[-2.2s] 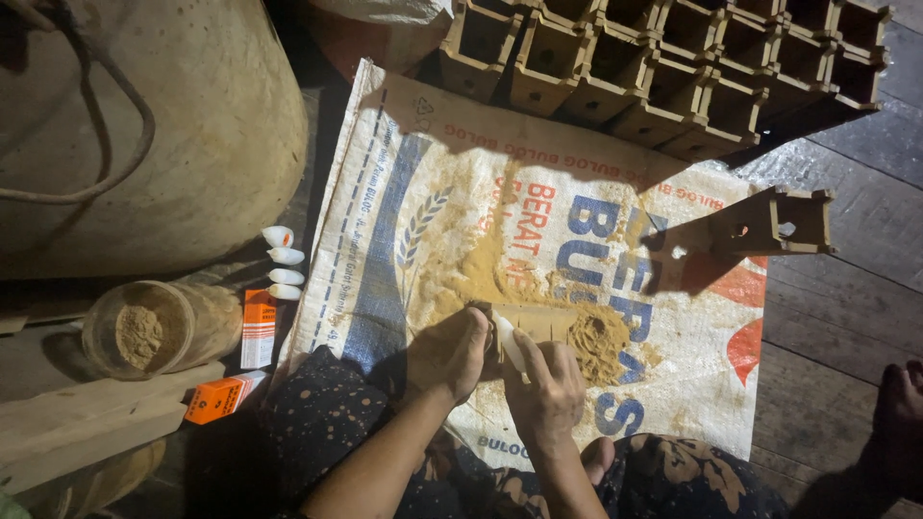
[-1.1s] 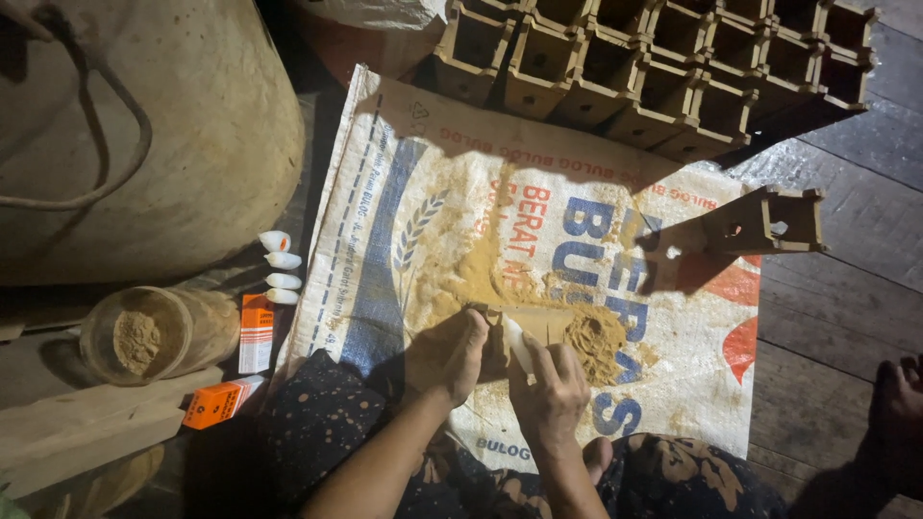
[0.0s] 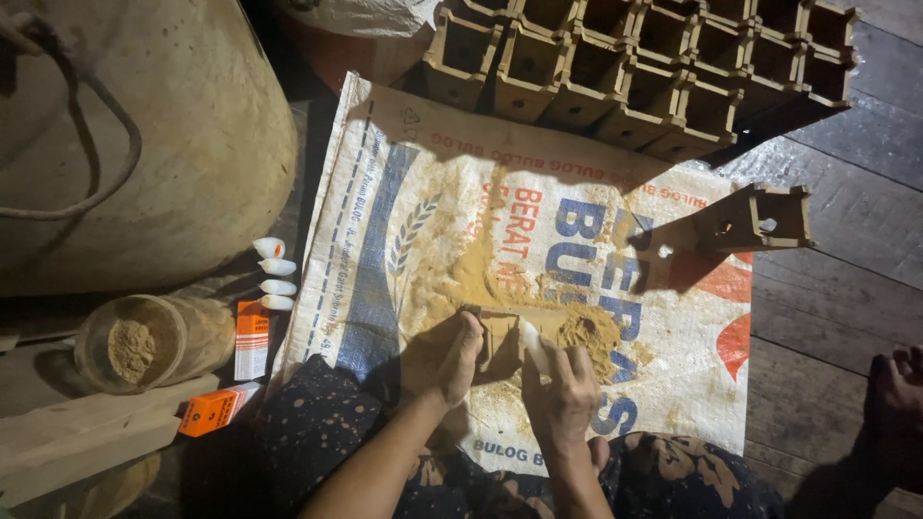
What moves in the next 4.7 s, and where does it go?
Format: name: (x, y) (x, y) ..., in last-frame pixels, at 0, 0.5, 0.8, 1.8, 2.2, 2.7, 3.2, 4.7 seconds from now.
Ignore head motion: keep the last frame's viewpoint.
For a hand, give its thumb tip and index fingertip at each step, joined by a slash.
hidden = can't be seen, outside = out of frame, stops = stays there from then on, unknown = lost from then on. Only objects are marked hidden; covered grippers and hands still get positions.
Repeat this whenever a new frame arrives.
brown wooden box with grooved sides: (512, 340) (511, 340) (511, 341) (511, 340) (512, 339) (516, 335) (512, 311) (508, 338)
small white glue bottle: (535, 347) (545, 347) (549, 347) (563, 346) (568, 345) (601, 327) (663, 356) (655, 343)
left hand: (472, 324)/(482, 352) (475, 321)/(485, 351) (478, 322)/(484, 352) (477, 322)/(477, 357) (478, 321)/(480, 353) (468, 323)/(475, 307) (506, 340)/(477, 315) (456, 332)/(452, 306)
right hand: (534, 353)/(544, 338) (541, 350)/(552, 339) (545, 349)/(556, 340) (561, 348)/(573, 339) (564, 345)/(578, 341) (596, 339)/(610, 336) (646, 349)/(675, 347) (541, 377)/(548, 362)

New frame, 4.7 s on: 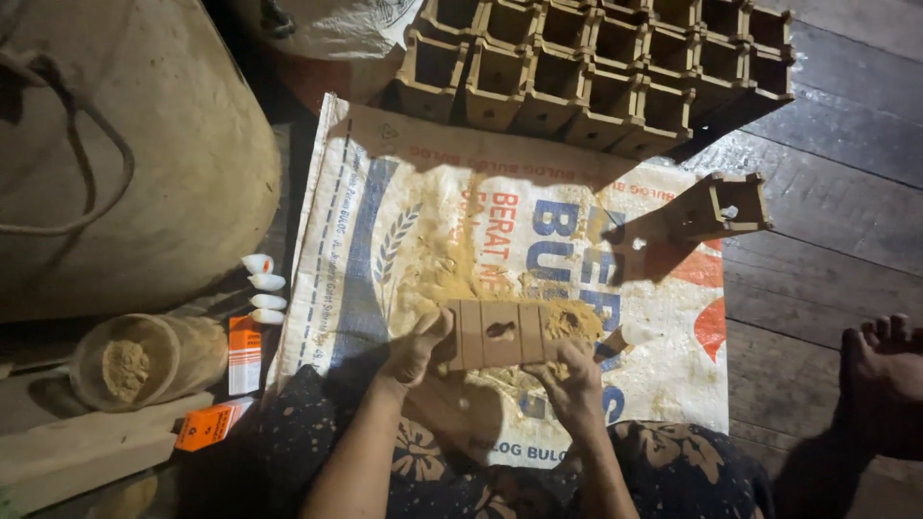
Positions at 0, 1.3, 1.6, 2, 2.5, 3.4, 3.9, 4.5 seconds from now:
left hand: (445, 332)/(443, 310) (478, 330)/(450, 327) (474, 330)/(453, 329) (479, 333)/(451, 332) (481, 338)/(453, 342) (482, 340)/(461, 338) (488, 345)/(451, 344) (489, 345)/(455, 346)
right hand: (527, 368)/(532, 354) (547, 337)/(549, 333) (530, 341)/(535, 332) (530, 339)/(539, 332) (529, 345)/(541, 329) (543, 352)/(547, 340) (530, 338)/(538, 329) (535, 336)/(546, 316)

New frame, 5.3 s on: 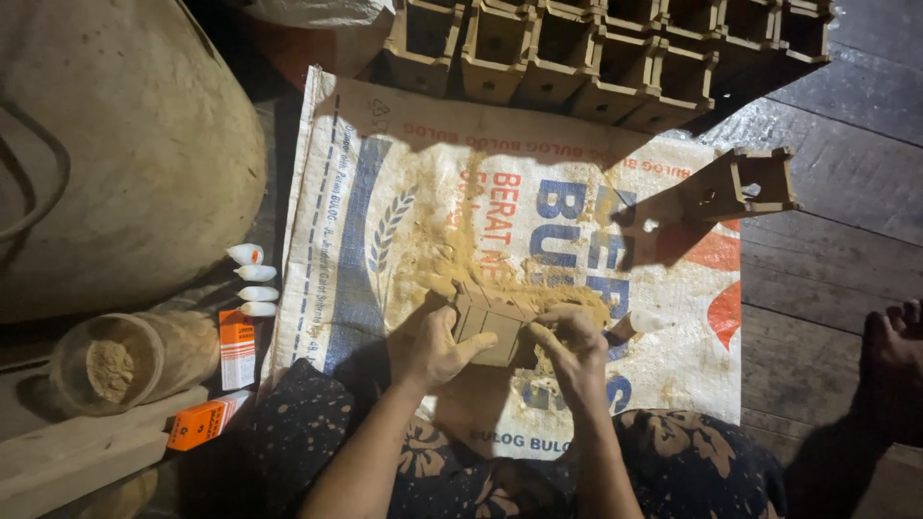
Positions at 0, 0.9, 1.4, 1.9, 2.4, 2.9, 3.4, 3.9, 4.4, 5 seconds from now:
left hand: (490, 340)/(455, 342) (497, 343)/(463, 348) (490, 331)/(475, 319) (483, 334)/(464, 333) (498, 346)/(474, 338) (501, 351)/(474, 345) (505, 351)/(473, 345) (510, 355)/(477, 346) (503, 345)/(475, 341) (510, 358)/(478, 354)
right hand: (530, 330)/(536, 321) (521, 331)/(542, 316) (509, 344)/(531, 314) (569, 322)/(567, 319) (540, 328)/(542, 326) (527, 331)/(534, 322) (530, 322)/(540, 316) (548, 308)/(562, 294) (572, 325)/(569, 325) (517, 330)/(526, 314)

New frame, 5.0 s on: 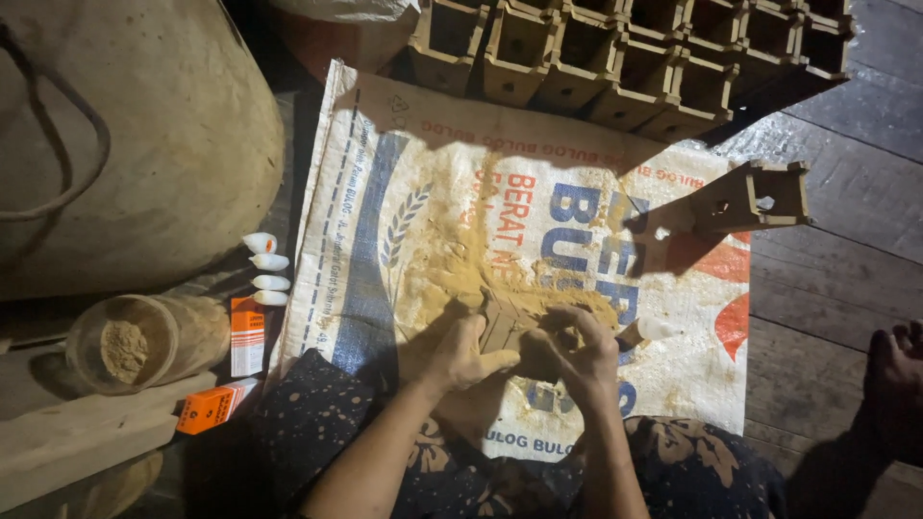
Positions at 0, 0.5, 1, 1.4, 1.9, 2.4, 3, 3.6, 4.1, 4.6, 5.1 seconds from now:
left hand: (525, 360)/(493, 355) (520, 366)/(491, 356) (515, 353)/(489, 352) (517, 358)/(496, 354) (517, 362)/(494, 354) (515, 359)/(492, 353) (513, 355)/(491, 352) (506, 370)/(495, 342) (513, 371)/(502, 331) (511, 359)/(491, 346) (501, 362)/(497, 357)
right hand: (533, 332)/(542, 317) (511, 333)/(533, 308) (533, 331)/(545, 316) (539, 332)/(550, 308) (543, 321)/(538, 307) (574, 307)/(578, 302) (595, 323)/(593, 328) (496, 353)/(504, 309) (488, 356)/(492, 315) (504, 346)/(504, 316) (521, 308)/(521, 294)

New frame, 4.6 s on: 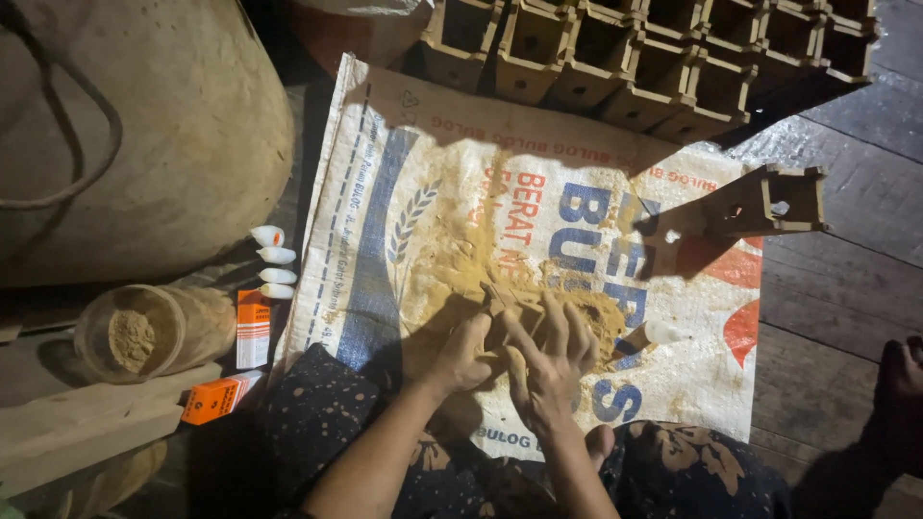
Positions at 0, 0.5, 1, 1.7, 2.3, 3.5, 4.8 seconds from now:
right hand: (509, 345)/(509, 315) (526, 307)/(526, 293) (585, 320)/(585, 320) (542, 322)/(543, 321) (547, 311)/(549, 302) (599, 320)/(597, 329) (581, 332)/(584, 330)

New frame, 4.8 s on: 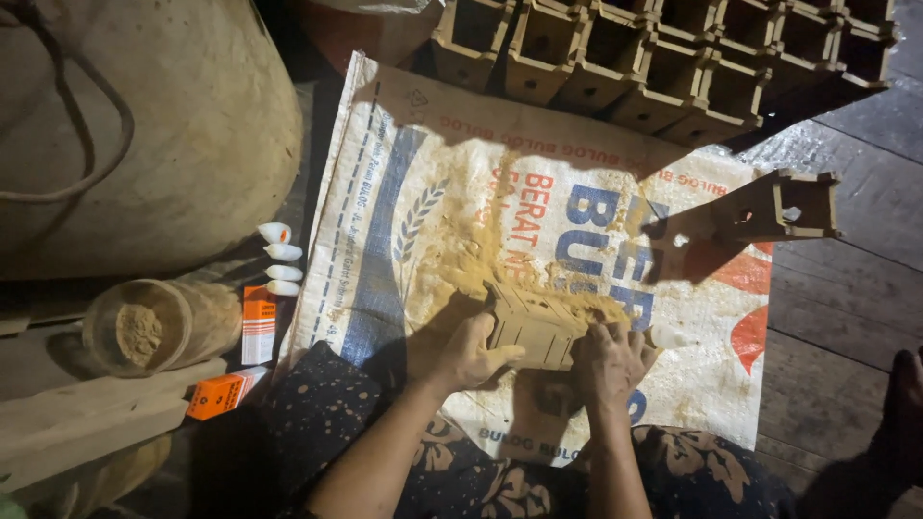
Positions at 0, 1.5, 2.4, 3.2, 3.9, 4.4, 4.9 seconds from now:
right hand: (585, 332)/(588, 330) (555, 300)/(556, 295) (577, 333)/(581, 330) (566, 331)/(578, 312) (558, 329)/(580, 306) (584, 334)/(584, 328) (584, 326)/(583, 329)

